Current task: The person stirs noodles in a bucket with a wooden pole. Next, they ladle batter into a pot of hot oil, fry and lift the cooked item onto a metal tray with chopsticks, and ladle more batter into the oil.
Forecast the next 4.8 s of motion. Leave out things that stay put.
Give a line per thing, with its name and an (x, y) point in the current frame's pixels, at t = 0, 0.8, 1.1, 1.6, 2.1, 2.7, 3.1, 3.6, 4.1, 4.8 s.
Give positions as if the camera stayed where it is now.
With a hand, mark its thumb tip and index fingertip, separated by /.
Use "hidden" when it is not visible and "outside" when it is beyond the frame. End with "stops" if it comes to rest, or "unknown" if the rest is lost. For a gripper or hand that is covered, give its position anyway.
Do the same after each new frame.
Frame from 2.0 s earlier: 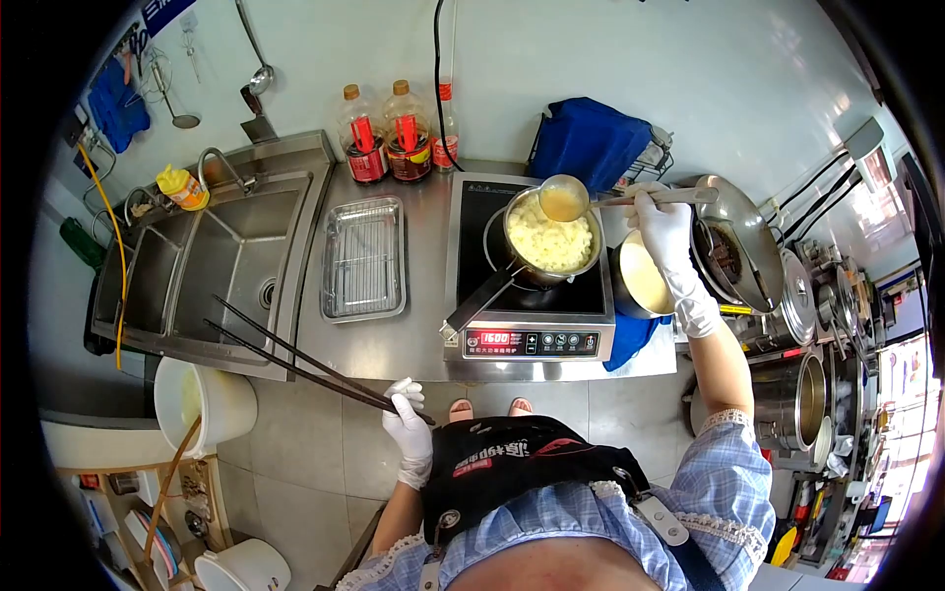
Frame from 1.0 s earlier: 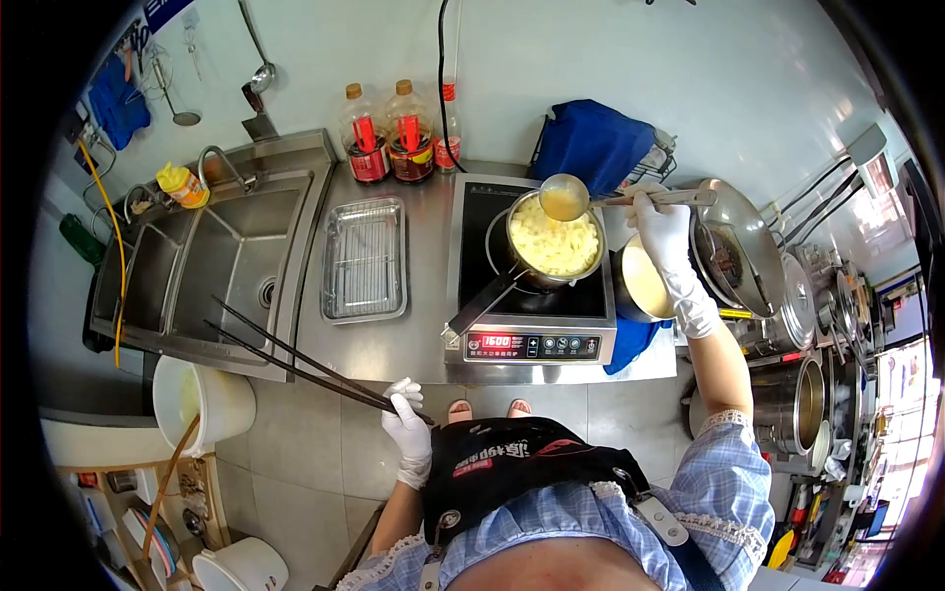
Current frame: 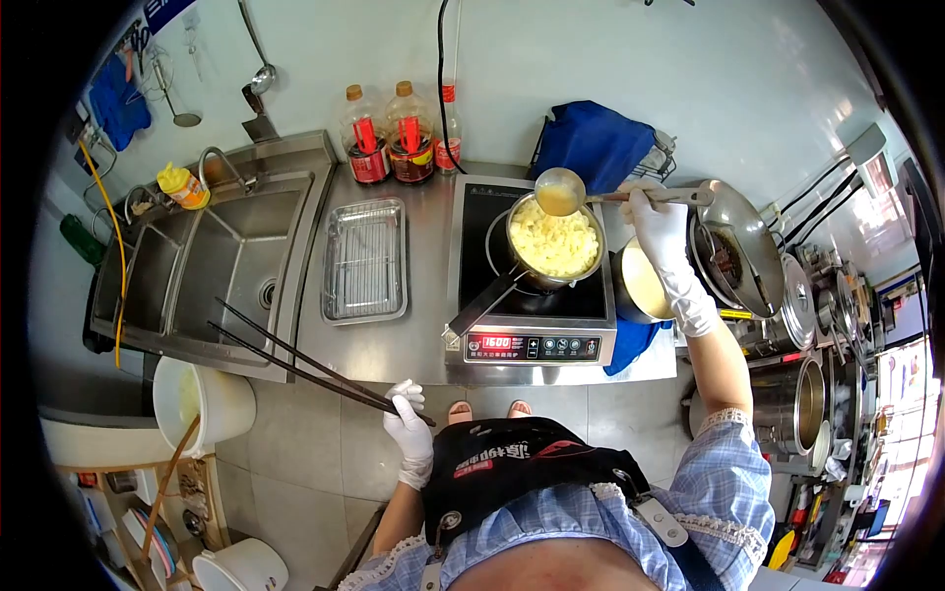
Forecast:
metal ladle with wooden handle: (608, 197) (606, 195) (605, 197) (607, 196) (611, 190) (611, 190) (608, 201) (610, 213) (622, 227) (654, 236)
pair of long dark chopsticks: (323, 371) (325, 369) (325, 368) (325, 369) (324, 371) (324, 372) (321, 367) (315, 356) (317, 343) (325, 365)
right hand: (634, 192)/(623, 190) (631, 190)/(620, 189) (629, 193)/(619, 191) (629, 193)/(621, 192) (633, 187)/(624, 185) (633, 189)/(624, 186) (628, 205)/(619, 199) (626, 214)/(617, 210) (637, 229)/(630, 223) (709, 242)/(697, 238)

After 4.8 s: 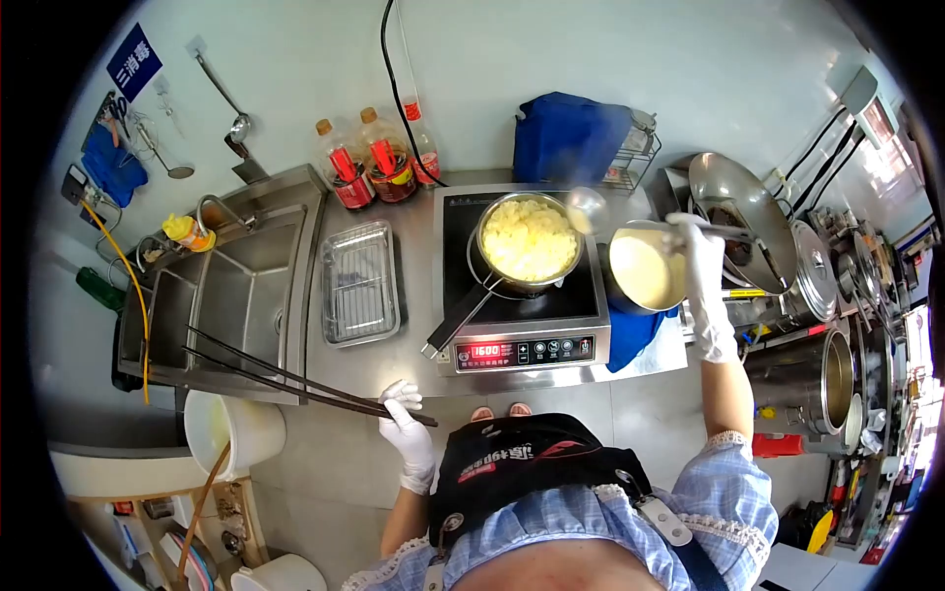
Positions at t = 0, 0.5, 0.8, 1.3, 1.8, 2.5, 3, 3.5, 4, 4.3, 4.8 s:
metal ladle with wooden handle: (638, 223) (656, 275) (642, 296) stops
pair of long dark chopsticks: (310, 389) (335, 371) (334, 381) (312, 370) (289, 352) (524, 294) (623, 294) (609, 268) (596, 260) (599, 260) (610, 269)
left hand: (388, 398)/(404, 384) (410, 384)/(440, 380) (402, 393)/(424, 379) (374, 385)/(398, 377) (345, 376)/(372, 370) (528, 394)/(508, 427) (462, 352)/(468, 341) (371, 354)/(382, 351) stops
right hand: (686, 223)/(672, 220) (672, 288)/(669, 283) (670, 304)/(684, 292) (531, 374)/(526, 380) (525, 361)/(524, 371) (504, 368)/(511, 338) (656, 318)/(651, 307) (647, 282)/(639, 274) (633, 265)/(626, 261) (634, 266)/(627, 261) (623, 289)/(626, 277)

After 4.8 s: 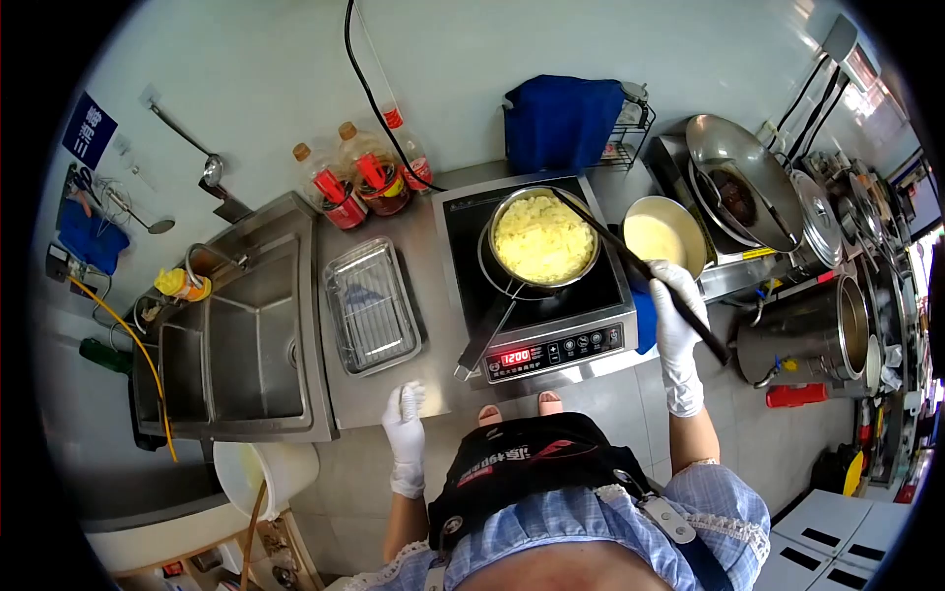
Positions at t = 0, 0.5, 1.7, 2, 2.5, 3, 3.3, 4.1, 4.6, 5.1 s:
pair of long dark chopsticks: (641, 266) (625, 279) (626, 296) (614, 289) (616, 281) (602, 284) (605, 280) (656, 295) (625, 305) (569, 326)
left hand: (407, 390)/(417, 384) (414, 387)/(421, 382) (413, 389)/(422, 385) (417, 387)/(425, 384) (419, 392)/(428, 389) (439, 352)/(447, 349) (479, 340)/(487, 343) (510, 352)/(511, 359) stops
right hand: (656, 285)/(658, 273) (630, 292)/(631, 282) (622, 316)/(626, 303) (610, 308)/(611, 295) (617, 304)/(620, 289) (599, 302)/(602, 290) (604, 300)/(606, 286) (668, 320)/(670, 301) (607, 350)/(624, 317) (575, 372)/(563, 354)

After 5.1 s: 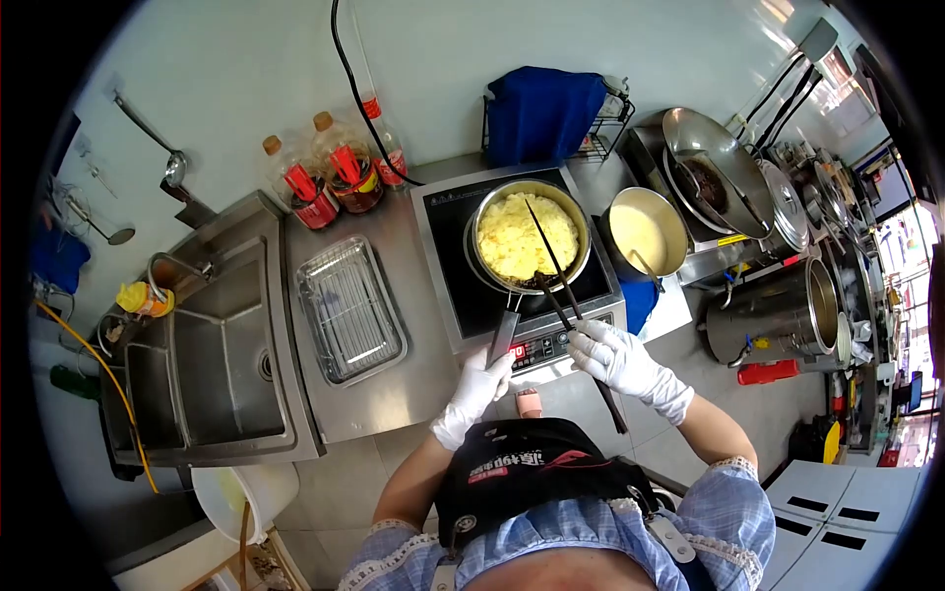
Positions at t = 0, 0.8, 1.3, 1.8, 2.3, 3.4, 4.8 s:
pair of long dark chopsticks: (576, 319) (610, 237) (686, 215) (706, 230) (711, 235) (657, 282) (625, 278)
left hand: (513, 355)/(513, 360) (513, 349)/(513, 354) (513, 342)/(514, 352) (456, 357)/(472, 359) unknown
right hand: (584, 365)/(573, 348) (653, 231)/(642, 225) (718, 190)/(705, 192) (731, 211)/(717, 210) (741, 221)/(722, 218) (661, 298)/(664, 282) (626, 297)/(628, 282)

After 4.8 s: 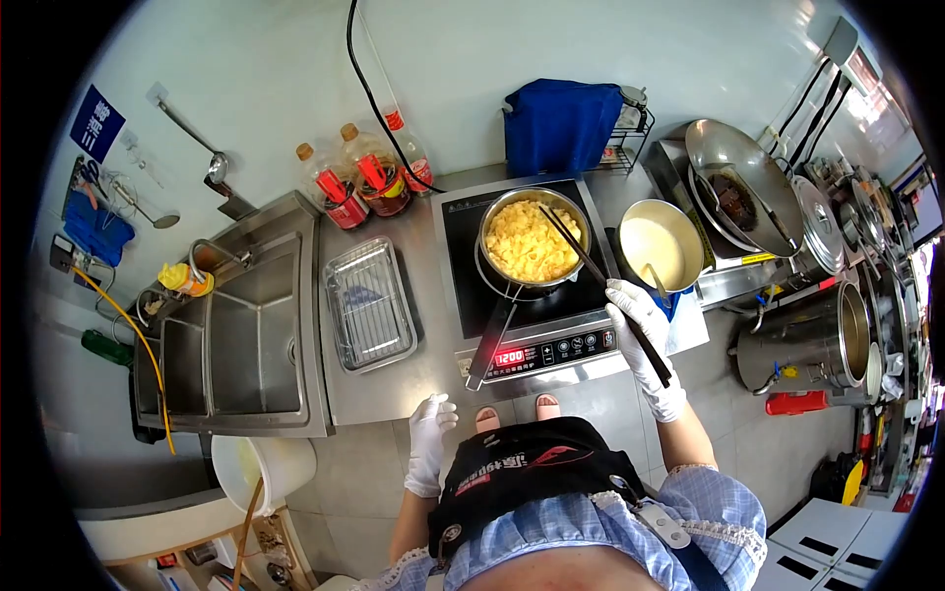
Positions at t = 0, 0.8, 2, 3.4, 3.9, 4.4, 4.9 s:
right hand: (609, 306)/(610, 291) (625, 307)/(623, 294) (614, 284)/(616, 271) (598, 321)/(598, 309) (597, 321)/(597, 309) (596, 321)/(598, 308) (608, 308)/(608, 297)

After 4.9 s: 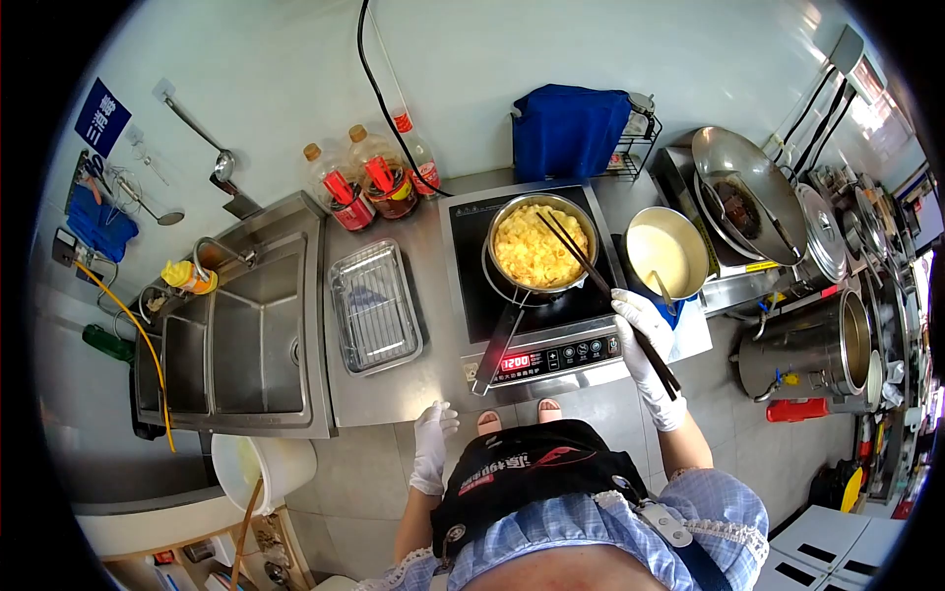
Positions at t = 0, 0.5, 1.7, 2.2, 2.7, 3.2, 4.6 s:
pair of long dark chopsticks: (614, 298) (618, 309) hidden (609, 277) (661, 272) (623, 272) (652, 286)
left hand: (435, 404)/(449, 406) (439, 400)/(452, 403) (435, 407)/(448, 410) (434, 412)/(446, 414) (456, 343)/(467, 342) (474, 348)/(480, 342) (531, 372)/(529, 375)

